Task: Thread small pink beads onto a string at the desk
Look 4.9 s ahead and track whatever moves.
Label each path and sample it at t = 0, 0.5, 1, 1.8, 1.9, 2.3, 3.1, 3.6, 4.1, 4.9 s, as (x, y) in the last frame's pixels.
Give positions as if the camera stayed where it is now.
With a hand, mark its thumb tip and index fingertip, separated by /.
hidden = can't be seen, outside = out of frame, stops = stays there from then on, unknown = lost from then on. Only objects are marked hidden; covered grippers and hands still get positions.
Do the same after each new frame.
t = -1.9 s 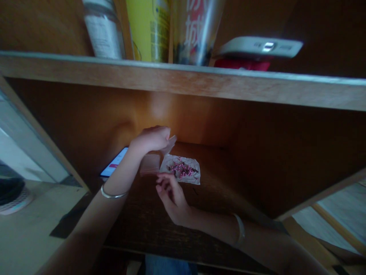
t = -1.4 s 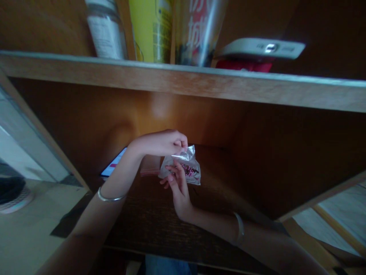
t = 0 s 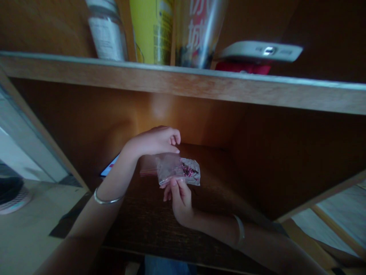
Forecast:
small clear zip bag: (170, 170) (162, 184) (167, 189) (167, 187) (167, 188) (173, 198) (180, 200) (179, 201) (181, 199) (179, 197)
left hand: (178, 151)/(179, 148) (192, 166)/(182, 165) (187, 188)/(174, 186) (186, 186)/(177, 186) (189, 184)/(177, 187) (195, 179)/(187, 190) (179, 192)/(177, 200) (176, 193)/(175, 203) stops
right hand: (173, 181)/(163, 188) (163, 191)/(158, 202) (174, 186)/(164, 196) (175, 182)/(164, 196) (174, 183)/(164, 197) (181, 187)/(177, 203) (178, 194)/(182, 210) (181, 200)/(183, 206) (182, 199)/(184, 207) (182, 200)/(177, 199)

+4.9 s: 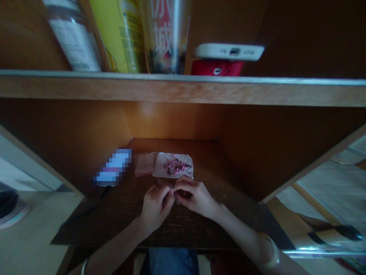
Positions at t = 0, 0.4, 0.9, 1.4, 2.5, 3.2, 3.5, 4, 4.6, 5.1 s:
small clear zip bag: (173, 192) (174, 191) (174, 189) (176, 190) (173, 191) (163, 183) (165, 180) (160, 177) (163, 181) (160, 177)
left hand: (169, 191)/(169, 200) (177, 199)/(173, 193) (177, 196)/(173, 175) (179, 197)/(178, 177) (176, 194)/(175, 179) (170, 183)/(159, 169) (168, 182)/(161, 169) (167, 180)/(155, 166) (169, 184)/(164, 171) (166, 180)/(154, 166)
right hand: (176, 195)/(171, 194) (178, 190)/(170, 186) (177, 190)/(172, 182) (175, 195)/(170, 185) (176, 191)/(172, 184) (183, 176)/(180, 171) (178, 179)/(173, 175) (169, 175)/(165, 175) (168, 178)/(166, 177) (173, 173)/(168, 171)

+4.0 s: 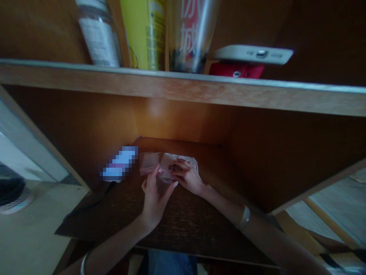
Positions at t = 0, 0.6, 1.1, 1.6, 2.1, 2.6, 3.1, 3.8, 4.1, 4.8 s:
small clear zip bag: (165, 177) (168, 182) (166, 177) (167, 177) (168, 177) (171, 183) (170, 181) (169, 181) (169, 183) (170, 184)
left hand: (172, 181)/(161, 165) (174, 186)/(169, 172) (171, 181)/(160, 166) (173, 182)/(161, 166) (172, 182)/(165, 168) (176, 187)/(173, 172) stops
right hand: (173, 176)/(170, 176) (174, 180)/(172, 178) (178, 175)/(173, 172) (178, 175)/(176, 174) (179, 173)/(178, 173) (175, 177)/(175, 176) (179, 174)/(173, 170) (178, 174)/(178, 172) (179, 171)/(178, 171) (175, 179)/(174, 179)

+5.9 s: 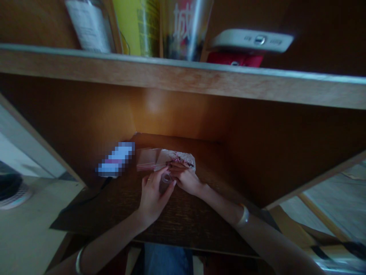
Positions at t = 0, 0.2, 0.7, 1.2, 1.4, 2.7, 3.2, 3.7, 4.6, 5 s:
right hand: (172, 176)/(165, 176) (172, 175)/(168, 176) (172, 176)/(165, 175) (171, 178)/(166, 177) (171, 178)/(167, 179) (173, 171)/(169, 161) (171, 176)/(165, 175) (170, 181)/(164, 179) (173, 169)/(169, 164) (170, 175)/(166, 169)

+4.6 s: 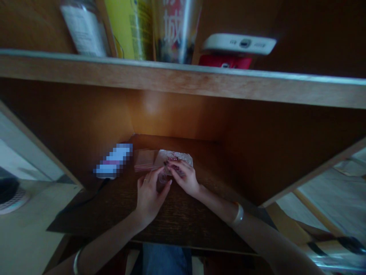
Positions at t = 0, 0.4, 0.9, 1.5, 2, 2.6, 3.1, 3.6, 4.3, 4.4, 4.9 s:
left hand: (167, 180)/(165, 168) (165, 181)/(164, 169) (165, 181)/(164, 169) (166, 181)/(164, 169) (167, 181)/(165, 170) (167, 181)/(165, 169) (165, 182)/(164, 170) (165, 182)/(165, 170) (165, 180)/(161, 167) (167, 179)/(161, 166) (167, 167)/(165, 169)
right hand: (170, 169)/(166, 164) (167, 175)/(163, 170) (167, 175)/(162, 168) (170, 174)/(167, 175) (170, 172)/(168, 173) (169, 173)/(165, 172) (167, 176)/(164, 175) (167, 178)/(164, 177) (167, 175)/(164, 178) (169, 171)/(166, 173) (175, 164)/(171, 167)

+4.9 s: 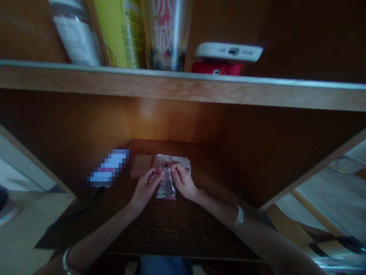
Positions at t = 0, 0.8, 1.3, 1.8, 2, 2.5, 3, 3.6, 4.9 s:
small clear zip bag: (166, 185) (174, 172) (173, 171) (173, 169) (173, 169) (173, 170) (173, 172) stops
left hand: (165, 172)/(163, 174) (171, 162)/(173, 162) (168, 160)/(169, 162) (166, 159)/(166, 162) (165, 159)/(165, 163) (165, 159)/(165, 163) (171, 163)/(172, 166) stops
right hand: (173, 169)/(169, 172) (177, 162)/(178, 166) (178, 163)/(179, 165) (179, 162)/(180, 164) (180, 162)/(180, 164) (180, 162)/(180, 163) (175, 165)/(176, 166) stops

